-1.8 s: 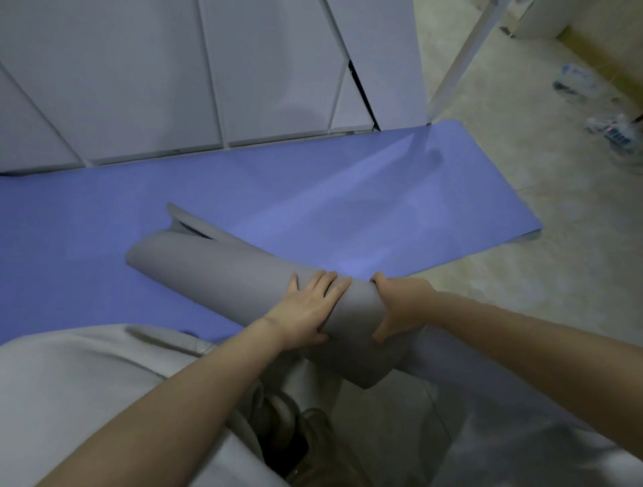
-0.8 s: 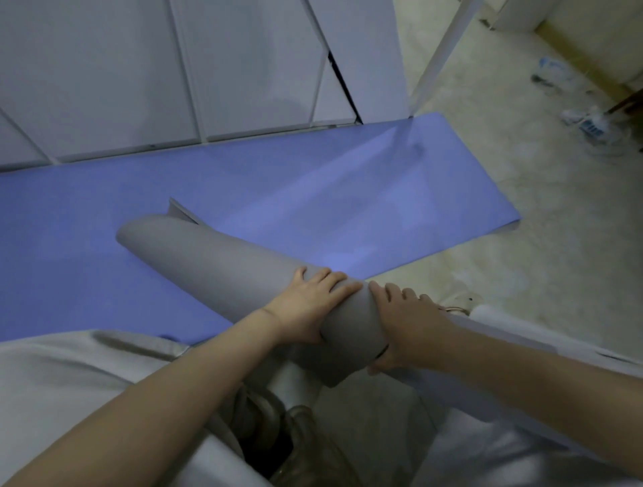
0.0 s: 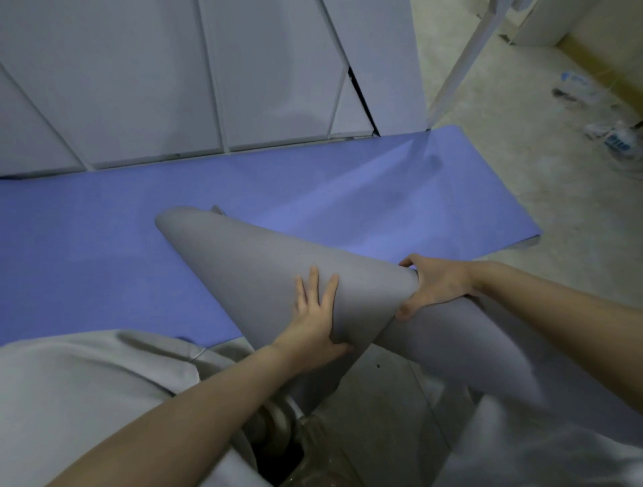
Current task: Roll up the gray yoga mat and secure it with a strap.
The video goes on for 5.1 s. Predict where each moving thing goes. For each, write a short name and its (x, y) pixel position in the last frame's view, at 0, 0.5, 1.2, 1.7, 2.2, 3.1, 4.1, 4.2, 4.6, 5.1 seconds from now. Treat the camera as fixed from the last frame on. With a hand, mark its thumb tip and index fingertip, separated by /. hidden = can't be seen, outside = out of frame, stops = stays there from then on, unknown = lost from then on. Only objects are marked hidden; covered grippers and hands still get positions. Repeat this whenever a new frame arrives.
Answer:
gray yoga mat: (367, 301) (354, 267) (331, 264) (342, 267) (346, 255) (334, 208) (315, 112) (325, 102) (352, 74) (328, 78)
left hand: (352, 338)/(329, 272) (328, 260)/(299, 252) (322, 246)/(304, 256) (301, 248)/(304, 270) (317, 242)/(323, 252) (340, 232)/(323, 225) (340, 215)/(293, 150) (343, 212)/(298, 147) (347, 238)/(305, 158) (300, 161)/(287, 126)
right hand: (395, 317)/(398, 271) (367, 278)/(388, 248) (324, 295)/(358, 249) (345, 273)/(366, 258) (361, 269)/(369, 244) (388, 275)/(392, 220) (328, 205)/(334, 169) (331, 178)/(344, 141) (340, 175)/(377, 125) (330, 202)/(370, 143)

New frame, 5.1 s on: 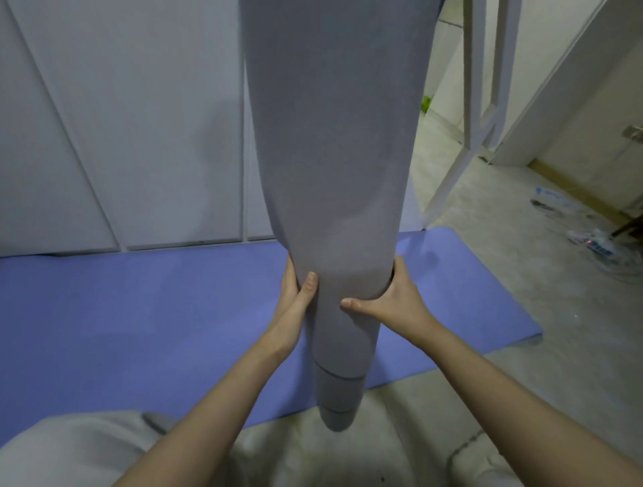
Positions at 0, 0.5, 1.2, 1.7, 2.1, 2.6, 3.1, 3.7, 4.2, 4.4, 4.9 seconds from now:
gray yoga mat: (342, 211) (336, 188) (365, 160) (392, 139) (385, 119) (442, 96) (419, 91) (393, 144) (399, 156) (390, 183) (390, 225)
left hand: (319, 269)/(310, 241) (291, 224)/(301, 232) (306, 167)/(320, 160) (306, 139)/(336, 134) (300, 88)/(332, 106) (410, 119)/(355, 97) (335, 5)/(372, 35) (325, 150)/(361, 150) (326, 56)/(361, 71) (329, 114)/(365, 118) (338, 168)/(372, 164)
right hand: (339, 301)/(373, 254) (337, 271)/(347, 236) (358, 267)/(373, 222) (399, 202)/(407, 165) (398, 200)/(425, 147) (446, 153)/(445, 114) (437, 142)/(466, 81) (390, 233)/(433, 165) (432, 137)/(470, 84) (404, 186)/(451, 120) (411, 231)/(445, 174)

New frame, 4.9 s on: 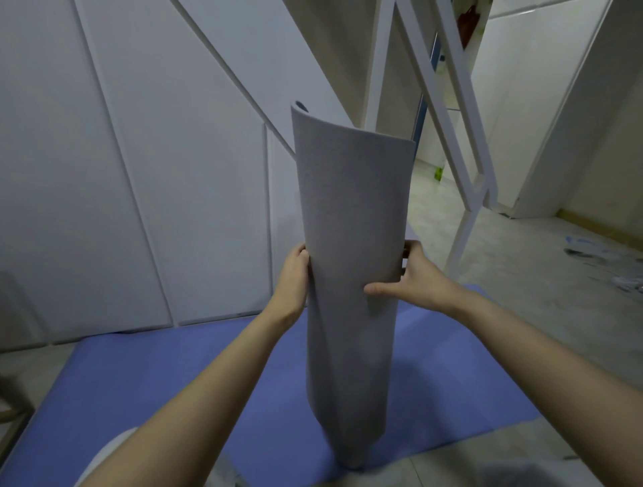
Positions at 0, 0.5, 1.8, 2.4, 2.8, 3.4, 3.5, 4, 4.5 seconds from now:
gray yoga mat: (352, 281) (349, 302) (339, 348) (343, 358) (350, 360) (371, 368) (370, 369) (361, 366) (365, 384)
left hand: (311, 248)/(332, 243) (301, 234)/(331, 232) (296, 256)/(318, 268) (309, 284)/(308, 287) (322, 284)/(317, 274) (326, 272)/(338, 289) (310, 270)/(321, 286) (347, 270)/(335, 290) (346, 303)/(360, 287)
right hand: (363, 284)/(393, 243) (351, 287)/(389, 225) (366, 277)/(370, 268) (372, 280)/(378, 281) (400, 290)/(398, 297) (403, 299)/(413, 284) (406, 300)/(413, 290) (386, 306)/(388, 282) (383, 317)/(371, 281)

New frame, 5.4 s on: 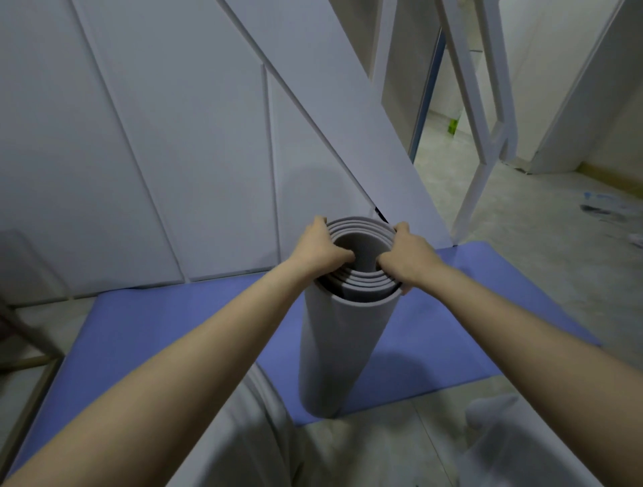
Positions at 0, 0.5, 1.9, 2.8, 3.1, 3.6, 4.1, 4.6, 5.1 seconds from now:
gray yoga mat: (344, 316) (321, 321) (168, 362) (157, 420) (164, 413) (178, 403) (204, 300) (267, 284) (303, 320)
black elastic strap: hidden hidden outside outside outside outside (17, 367) (139, 235) (274, 241)
left hand: (345, 253)/(328, 221) (292, 257)/(300, 222) (143, 335)/(132, 314) outside outside outside outside/(19, 359) (148, 219)/(143, 218) (288, 249)/(289, 239)
right hand: (385, 258)/(394, 233) (344, 276)/(347, 259) (176, 320)/(150, 291) (171, 369)/(125, 346) (175, 361)/(129, 338) (186, 350)/(144, 331) (231, 255)/(228, 231) (288, 242)/(280, 217) (309, 260)/(294, 232)

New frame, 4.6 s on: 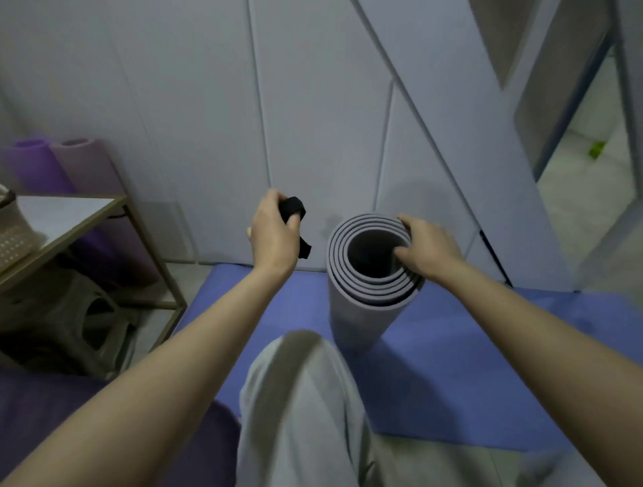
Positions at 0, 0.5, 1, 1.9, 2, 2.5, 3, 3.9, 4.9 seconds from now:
gray yoga mat: (369, 284) (399, 325) (412, 329) (406, 325) (402, 328) (407, 323) (415, 324) (423, 328) (403, 312)
black elastic strap: (295, 221) (393, 245) (417, 263) (419, 255) (428, 259) (428, 265) (457, 283) (444, 269) (426, 261)
left hand: (289, 210)/(287, 208) (398, 255)/(399, 246) (393, 277)/(412, 251) (383, 277)/(405, 257) (382, 279)/(406, 258) (384, 267)/(405, 256) (399, 262)/(420, 254) (425, 261)/(410, 251) (388, 271)/(397, 236)
right hand: (396, 249)/(392, 224) (414, 269)/(403, 241) (426, 274)/(410, 233) (434, 248)/(445, 262) (445, 251)/(470, 271) (437, 263)/(458, 318) (441, 264)/(467, 303) (474, 273)/(489, 256) (448, 276)/(460, 257)

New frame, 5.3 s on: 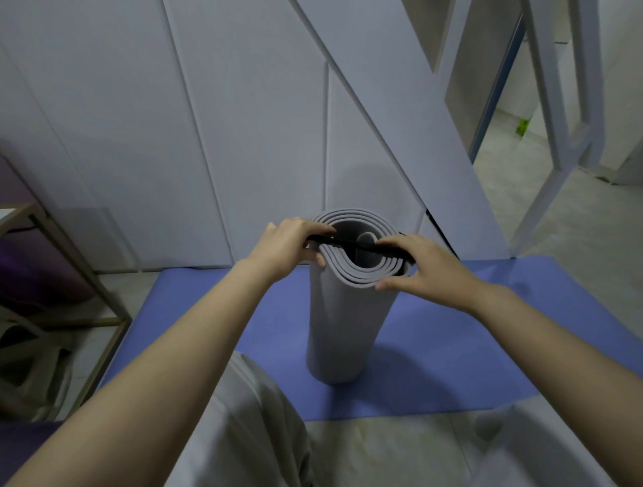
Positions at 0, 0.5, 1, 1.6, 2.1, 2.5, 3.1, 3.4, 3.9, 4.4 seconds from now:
black elastic strap: (360, 246) (366, 256) (360, 260) (361, 275) (351, 278) (354, 284) (373, 281) (373, 285) (364, 287) (373, 289)
left hand: (323, 259)/(336, 227) (318, 256)/(328, 262) (341, 282)/(321, 280) (342, 273)/(342, 291) (314, 257)/(316, 262) (337, 242)/(302, 246) (348, 241)/(314, 227) (343, 244)/(309, 230) (329, 245)/(304, 235) (339, 243)/(332, 238)
right hand: (373, 285)/(374, 242) (410, 262)/(406, 263) (385, 276)/(392, 274) (378, 274)/(384, 271) (377, 270)/(378, 279) (375, 278)/(380, 284) (408, 240)/(416, 255) (413, 244)/(420, 249) (401, 259)/(399, 253) (418, 249)/(420, 252)

